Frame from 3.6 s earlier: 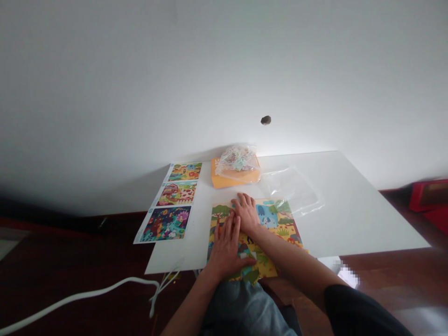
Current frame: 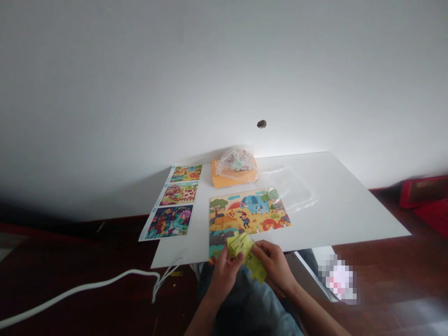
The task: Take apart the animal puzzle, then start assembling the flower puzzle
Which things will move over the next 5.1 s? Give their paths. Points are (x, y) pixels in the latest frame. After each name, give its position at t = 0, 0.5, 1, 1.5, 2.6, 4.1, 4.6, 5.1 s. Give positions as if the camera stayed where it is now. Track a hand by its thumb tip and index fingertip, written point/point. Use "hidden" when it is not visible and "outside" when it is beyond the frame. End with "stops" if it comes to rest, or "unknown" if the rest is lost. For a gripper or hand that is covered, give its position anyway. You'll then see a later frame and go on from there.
stack of loose puzzle pieces: (245, 254) (245, 262) (206, 240) (215, 234) (216, 224) (223, 204) (224, 204) (226, 201)
right hand: (254, 247)/(250, 252) (252, 247)/(250, 247) (232, 264)/(222, 252) (223, 262)/(216, 254) (218, 254)/(225, 254) (234, 201)/(230, 200) stops

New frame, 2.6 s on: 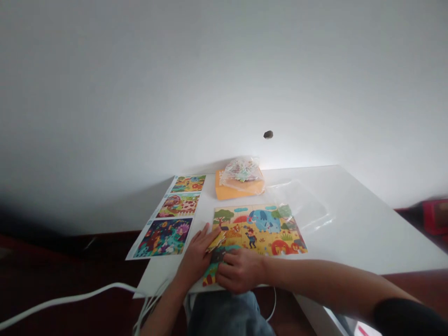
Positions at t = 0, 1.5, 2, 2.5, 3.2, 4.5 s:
stack of loose puzzle pieces: (216, 241) (225, 216) (226, 216) (229, 213) hidden (198, 203)
left hand: (210, 247)/(220, 230) (231, 220)/(229, 214) (230, 222)/(230, 215) (221, 217)/(228, 210) unknown
right hand: (217, 280)/(226, 281) (238, 213)/(233, 211) (237, 214)/(234, 207) (239, 214)/(233, 210) (230, 233)/(229, 217) (227, 210)/(226, 210)

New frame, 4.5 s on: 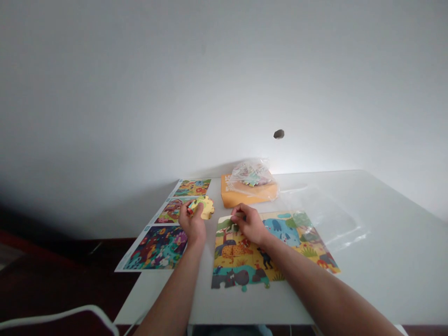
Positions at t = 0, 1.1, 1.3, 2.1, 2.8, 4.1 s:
stack of loose puzzle pieces: (202, 207) (226, 214) (225, 214) (213, 208) (227, 214) (221, 212)
left hand: (203, 203)/(197, 201) (233, 216)/(230, 207) (232, 215)/(229, 206) (211, 204)/(208, 193) (226, 206)/(230, 205) (223, 205)/(218, 197)
right hand: (234, 217)/(233, 217) (238, 209)/(239, 205) (237, 208)/(240, 202) (227, 260)/(218, 241) (238, 216)/(240, 212) (232, 248)/(242, 229)

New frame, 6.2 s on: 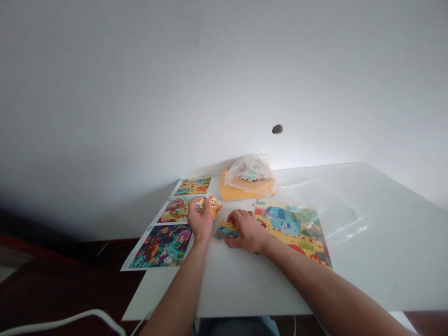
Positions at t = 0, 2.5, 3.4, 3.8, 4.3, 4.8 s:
animal jigsaw puzzle: (286, 233) (288, 231) (266, 242) (263, 246) stops
stack of loose puzzle pieces: (209, 206) (223, 208) (216, 206) (217, 206) (224, 207) (224, 207)
left hand: (208, 199)/(203, 199) (218, 200)/(215, 193) (213, 200)/(214, 194) (215, 199)/(209, 194) (228, 204)/(228, 197) (232, 206)/(226, 195)
right hand: (228, 242)/(229, 223) (263, 213)/(264, 213) (238, 231)/(245, 206) (237, 217)/(240, 210) (241, 211)/(240, 212) (245, 208)/(240, 204)

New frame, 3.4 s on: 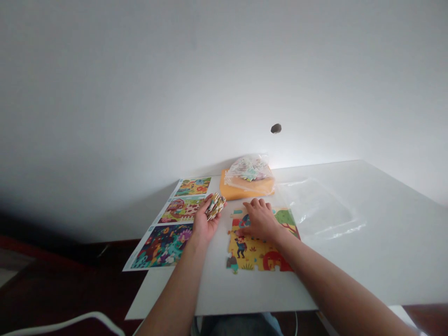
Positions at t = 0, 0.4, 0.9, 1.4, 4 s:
left hand: (213, 200)/(213, 194) (214, 199)/(209, 194) (227, 204)/(227, 197) (231, 206)/(225, 195) unknown
right hand: (238, 230)/(245, 205) (236, 216)/(240, 209) (241, 211)/(239, 211) (244, 207)/(239, 204) (228, 220)/(237, 207)

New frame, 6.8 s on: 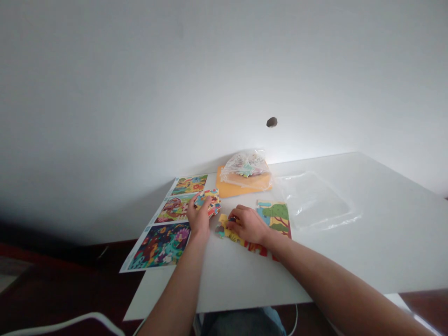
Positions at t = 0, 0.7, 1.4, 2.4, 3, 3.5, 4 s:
animal jigsaw puzzle: (269, 231) (269, 231) (269, 231) (269, 231) (269, 231) (269, 234) (261, 242)
stack of loose puzzle pieces: hidden (224, 206) (222, 202) (230, 209) (231, 212) (259, 193) (261, 214)
right hand: (229, 224)/(230, 222) (240, 198)/(239, 202) (233, 202)/(235, 195) (229, 222)/(229, 199) (229, 221)/(229, 205) (254, 210)/(256, 195) (257, 230)/(256, 211)

